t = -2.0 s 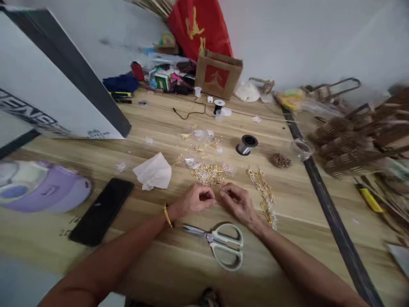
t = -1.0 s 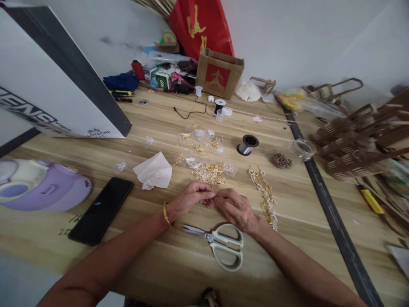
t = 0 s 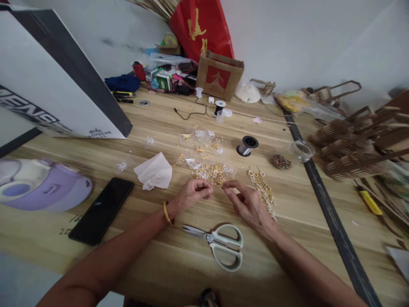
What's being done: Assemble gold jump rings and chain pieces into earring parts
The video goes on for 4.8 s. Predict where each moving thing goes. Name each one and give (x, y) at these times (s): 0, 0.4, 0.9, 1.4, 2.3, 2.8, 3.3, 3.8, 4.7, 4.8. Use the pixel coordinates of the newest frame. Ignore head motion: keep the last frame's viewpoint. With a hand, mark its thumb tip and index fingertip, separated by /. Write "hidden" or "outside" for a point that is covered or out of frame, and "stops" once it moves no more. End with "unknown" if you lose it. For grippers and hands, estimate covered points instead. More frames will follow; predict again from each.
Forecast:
left hand: (217, 191)/(212, 193) (219, 195)/(215, 198) (218, 197)/(215, 199) (217, 199)/(215, 199) (217, 198)/(216, 199) (219, 200)/(215, 199) (220, 200)/(214, 197) (220, 199)/(217, 196) stops
right hand: (227, 192)/(222, 190) (219, 195)/(216, 193) (219, 195)/(217, 198) (218, 195)/(217, 197) (217, 194)/(215, 194) (216, 197)/(214, 198) (216, 197)/(216, 201) (217, 196)/(216, 199) stops

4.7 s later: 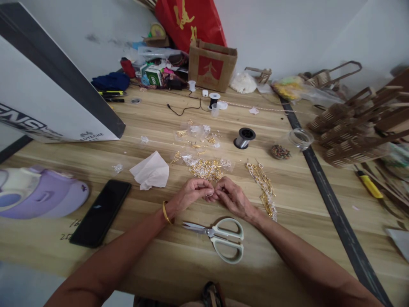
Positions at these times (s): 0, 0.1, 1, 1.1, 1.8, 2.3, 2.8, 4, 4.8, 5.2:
small gold and crystal earring piece: (212, 196) (212, 196) (214, 196) (214, 196) (212, 196) (213, 195) (213, 192) (210, 188) (211, 193) (210, 193)
left hand: (216, 192)/(214, 194) (216, 193)/(214, 194) (215, 197)/(215, 195) (215, 197)/(215, 195) (215, 194)/(213, 194) (217, 194)/(214, 193) (215, 190)/(213, 191) (213, 186)/(211, 184) (216, 190)/(214, 193) (213, 187)/(214, 193)
right hand: (218, 192)/(216, 195) (218, 193)/(216, 196) (217, 196)/(217, 196) (217, 195)/(219, 196) (216, 200)/(216, 197) (217, 194)/(215, 197) (218, 190)/(217, 194) (231, 180)/(230, 185) (229, 175)/(229, 181) (219, 189)/(217, 189)

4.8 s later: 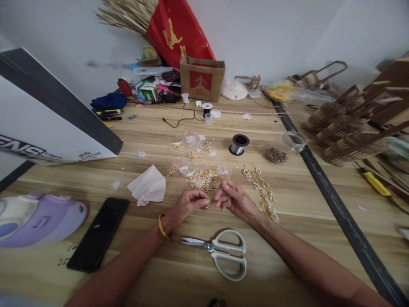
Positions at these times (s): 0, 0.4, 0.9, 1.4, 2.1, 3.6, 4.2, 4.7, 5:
right hand: (223, 186)/(225, 191) (215, 201)/(213, 200) (216, 204)/(216, 205) (214, 203)/(214, 204) (214, 204)/(214, 208) (215, 203)/(211, 205) (216, 202)/(214, 206) (218, 202)/(219, 207) (217, 202)/(218, 208)

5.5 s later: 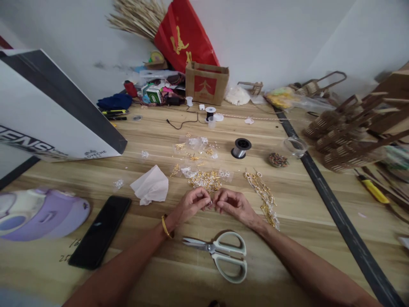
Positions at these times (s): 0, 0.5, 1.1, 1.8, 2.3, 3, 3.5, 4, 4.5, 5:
left hand: (213, 200)/(209, 203) (212, 201)/(209, 202) (213, 202)/(209, 203) (213, 201)/(210, 203) (213, 202)/(211, 204) (215, 205)/(213, 209) (215, 206)/(214, 207) (215, 204)/(214, 201) (218, 211)/(215, 202) (217, 207)/(213, 209)
right hand: (220, 204)/(222, 210) (220, 202)/(224, 209) (221, 200)/(224, 207) (216, 209)/(213, 198) (216, 209)/(213, 205) (214, 210)/(215, 210) (215, 207)/(216, 209) (218, 202)/(218, 206) stops

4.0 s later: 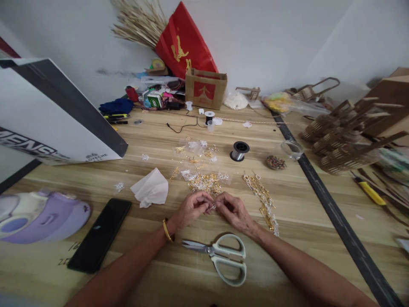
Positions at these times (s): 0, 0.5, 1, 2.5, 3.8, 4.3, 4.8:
left hand: (214, 206)/(213, 203) (217, 213)/(214, 205) (216, 209)/(212, 211) (217, 211)/(213, 211) (213, 207)/(211, 208) (210, 203)/(205, 205) (213, 206)/(209, 206)
right hand: (217, 204)/(217, 208) (218, 204)/(217, 207) (216, 206)/(217, 209) (216, 208)/(215, 213) (217, 205)/(211, 204) (213, 206)/(213, 211) (216, 205)/(213, 197)

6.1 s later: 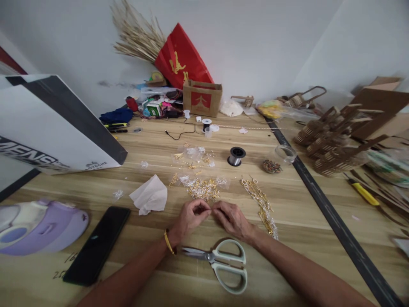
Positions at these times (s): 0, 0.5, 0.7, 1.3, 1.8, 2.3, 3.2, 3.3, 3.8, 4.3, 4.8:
small gold and crystal earring piece: (212, 211) (210, 214) (212, 214) (205, 214) (208, 210) (211, 218) (209, 217) (209, 217) (208, 218) (206, 218) (210, 214)

